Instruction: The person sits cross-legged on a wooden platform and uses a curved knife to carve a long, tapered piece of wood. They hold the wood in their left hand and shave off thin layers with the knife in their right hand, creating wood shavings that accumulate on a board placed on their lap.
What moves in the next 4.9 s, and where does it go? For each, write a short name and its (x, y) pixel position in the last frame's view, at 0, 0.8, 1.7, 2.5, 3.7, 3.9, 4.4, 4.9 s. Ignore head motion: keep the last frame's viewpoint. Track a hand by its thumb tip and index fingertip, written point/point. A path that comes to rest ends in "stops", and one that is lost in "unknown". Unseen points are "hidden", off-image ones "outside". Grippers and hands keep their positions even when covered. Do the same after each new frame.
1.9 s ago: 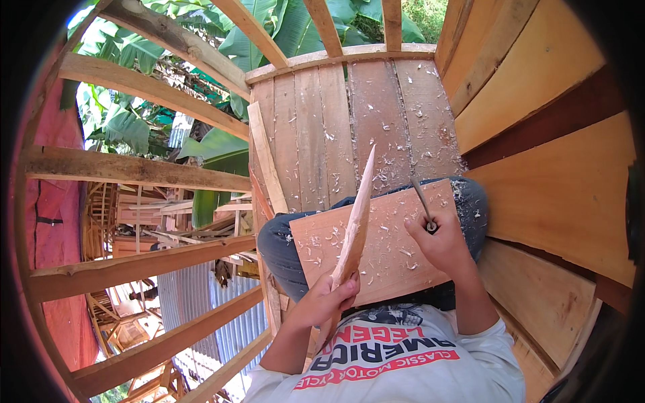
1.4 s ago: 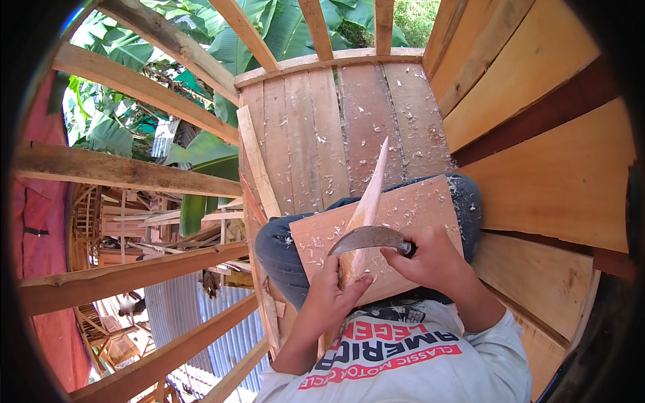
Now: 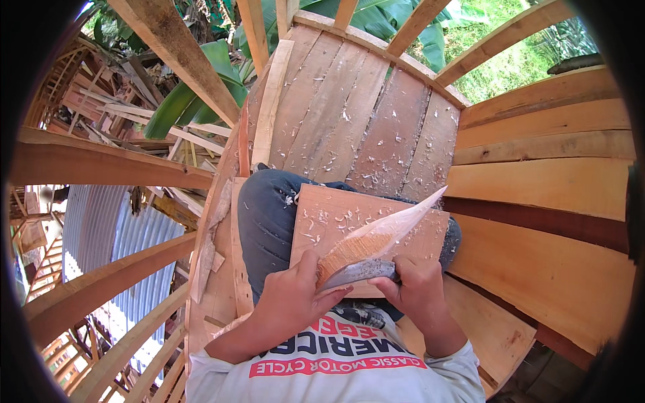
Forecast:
tapered piece of wood: (375, 238) (364, 238) (375, 227) (350, 235) (381, 267) (348, 222) (317, 193) (318, 188)
curved knife: (370, 269) (456, 197) (402, 250) (429, 231) (470, 217) (442, 222) (451, 219) (454, 222)
left hand: (346, 288)/(315, 260) (347, 291)/(314, 263) (362, 279)/(348, 274) (333, 296)/(318, 292) (350, 310)/(339, 294) (333, 281)/(321, 278) (323, 254)/(312, 248) (325, 246)/(315, 242)
right hand: (379, 268)/(407, 267) (435, 220)/(439, 238) (391, 261)/(393, 260) (423, 243)/(427, 244) (461, 227)/(448, 244) (442, 227)/(438, 240) (444, 227)/(442, 237) (444, 231)/(443, 242)

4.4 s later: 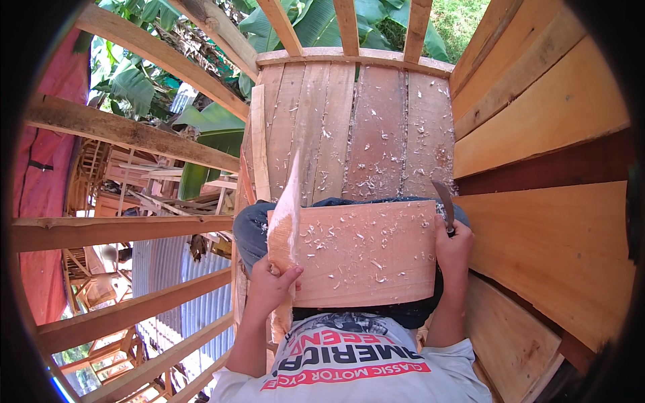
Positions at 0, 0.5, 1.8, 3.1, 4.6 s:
tapered piece of wood: (285, 217) (281, 213) (357, 244) (341, 227) (350, 254)
curved knife: (446, 206) (450, 207) (438, 185) (379, 244) (463, 186)
left hand: (300, 268)/(293, 264) (296, 260)/(290, 258) (332, 294)/(326, 285) (332, 290)/(327, 282) (330, 306)/(328, 293)
right hand: (438, 216)/(443, 227) (439, 221)/(444, 234) (417, 208)/(442, 224) (375, 244)/(403, 244) (448, 195)/(454, 220)

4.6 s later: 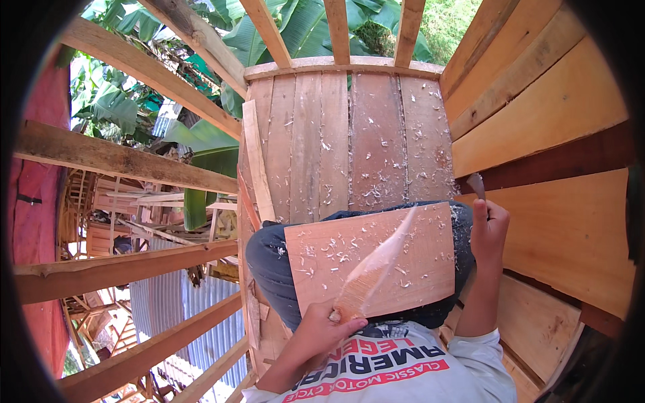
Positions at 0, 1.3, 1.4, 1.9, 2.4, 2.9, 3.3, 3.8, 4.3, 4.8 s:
tapered piece of wood: (374, 267) (376, 282) (387, 296) (400, 320) (374, 285) (367, 274) (368, 278) (402, 317) (383, 312) (349, 286)
curved knife: (479, 189) (435, 224) (465, 204) (454, 212) (415, 258) (434, 244) (475, 210) (455, 195) (445, 212) (445, 234)
left hand: (362, 321)/(355, 308) (360, 338)/(355, 331) (359, 341)/(355, 334) (363, 353)/(360, 343) (360, 339)/(357, 332) (354, 333)/(351, 327) (358, 339)/(354, 333) (368, 351)/(367, 340) (355, 346)/(352, 337) (344, 333)/(340, 327)
right hand: (468, 200)/(471, 221) (429, 234)/(447, 240) (451, 219)/(463, 235) (446, 226)/(456, 241) (406, 272)/(428, 258) (426, 256)/(436, 261) (464, 221)/(463, 236) (453, 214)/(452, 231) (432, 234)/(440, 245) (434, 251)/(450, 253)

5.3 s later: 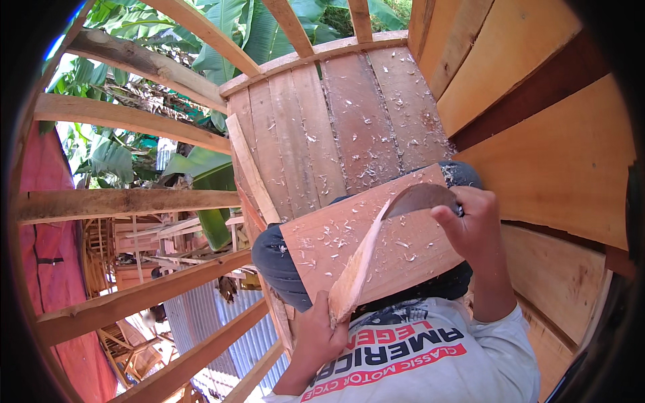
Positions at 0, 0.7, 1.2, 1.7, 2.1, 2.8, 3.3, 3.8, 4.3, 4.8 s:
tapered piece of wood: (358, 264) (368, 269) (368, 262) (360, 240) (353, 243) (381, 241) (378, 235) (380, 234) (394, 238) (405, 235)
curved knife: (428, 195) (444, 176) (420, 209) (389, 263) (419, 236) (403, 265) (405, 259) (407, 259) (416, 257) (435, 215)
left hand: (345, 313)/(335, 303) (345, 315)/(336, 307) (352, 315)/(341, 298) (349, 307)/(336, 290) (348, 305)/(331, 294) (369, 302)/(349, 291) (369, 296)/(346, 285) (372, 295)/(349, 281) (382, 298)/(361, 282) (411, 303)/(372, 280)
right hand: (415, 218)/(443, 215) (425, 208)/(452, 206) (409, 232)/(436, 228) (386, 276)/(411, 258) (409, 253)/(437, 242) (392, 271)/(422, 260) (394, 268)/(418, 257) (401, 262)/(424, 256) (404, 261)/(424, 252) (401, 250)/(402, 236)

